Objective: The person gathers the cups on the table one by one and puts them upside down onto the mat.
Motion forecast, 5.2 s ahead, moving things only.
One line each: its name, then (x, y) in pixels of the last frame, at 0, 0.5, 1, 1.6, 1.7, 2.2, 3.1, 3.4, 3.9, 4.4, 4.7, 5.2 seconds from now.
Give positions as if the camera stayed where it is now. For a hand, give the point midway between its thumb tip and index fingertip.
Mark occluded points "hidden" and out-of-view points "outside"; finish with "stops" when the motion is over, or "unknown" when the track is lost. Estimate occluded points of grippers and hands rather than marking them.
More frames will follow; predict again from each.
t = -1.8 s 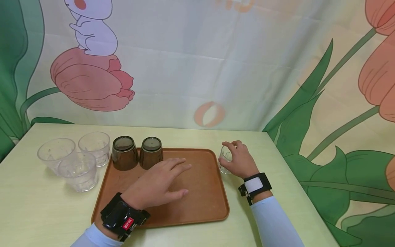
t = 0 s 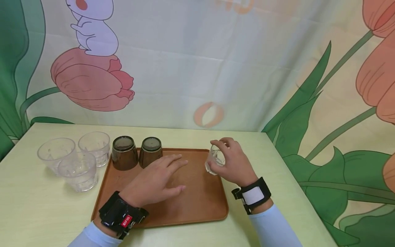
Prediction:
small clear glass: (215, 159) (210, 163) (205, 168) (200, 171) (199, 171) (195, 172) (189, 169) (188, 169) stops
right hand: (205, 149) (200, 153) (195, 157) (192, 158) (191, 159) (189, 159) (188, 157) (187, 157) (187, 158) (186, 158) (187, 161) (190, 162)

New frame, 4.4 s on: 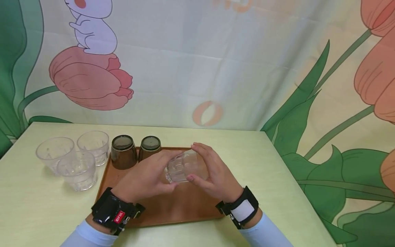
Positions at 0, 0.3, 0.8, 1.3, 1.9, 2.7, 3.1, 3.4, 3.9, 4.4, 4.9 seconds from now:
right hand: (186, 157) (186, 160) (190, 161) (191, 160) (192, 160) (189, 161) (187, 162) (187, 162) (194, 160) (199, 158) (203, 159)

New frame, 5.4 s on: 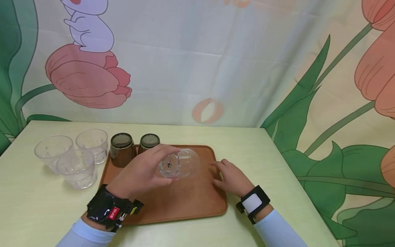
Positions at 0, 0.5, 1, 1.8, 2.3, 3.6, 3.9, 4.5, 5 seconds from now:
small clear glass: (179, 163) (179, 164) (179, 164) (176, 164) (177, 159) (178, 153) stops
left hand: (176, 160) (176, 160) (176, 161) (174, 159) (176, 154) (179, 146) (178, 146) (179, 144) (180, 142)

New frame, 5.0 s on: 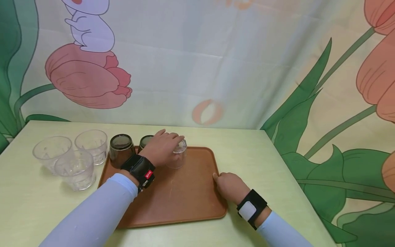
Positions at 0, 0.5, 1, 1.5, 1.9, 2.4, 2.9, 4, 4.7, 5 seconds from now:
right hand: (209, 172) (209, 171) (208, 171) (209, 171) (208, 172) (208, 171) (208, 171) (207, 166) (189, 148) (186, 147)

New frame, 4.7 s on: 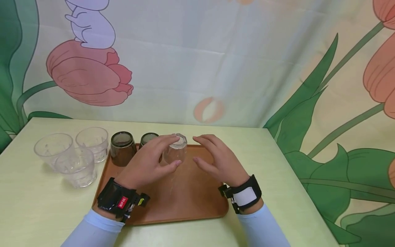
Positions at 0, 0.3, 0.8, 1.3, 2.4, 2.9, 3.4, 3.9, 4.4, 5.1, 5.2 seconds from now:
left hand: (178, 147) (177, 146) (177, 145) (173, 142) (170, 140) (161, 141) (154, 142) (144, 144) (122, 144) (102, 148) (101, 149)
right hand: (190, 146) (187, 145) (187, 147) (183, 150) (182, 150) (179, 153) (172, 154) stops

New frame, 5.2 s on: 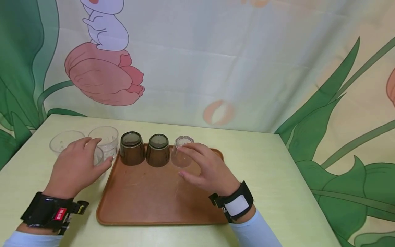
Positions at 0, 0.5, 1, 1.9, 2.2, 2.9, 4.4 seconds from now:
large clear cup: (90, 161) (90, 161) (90, 161) (92, 166) (91, 167) (91, 168) (99, 163)

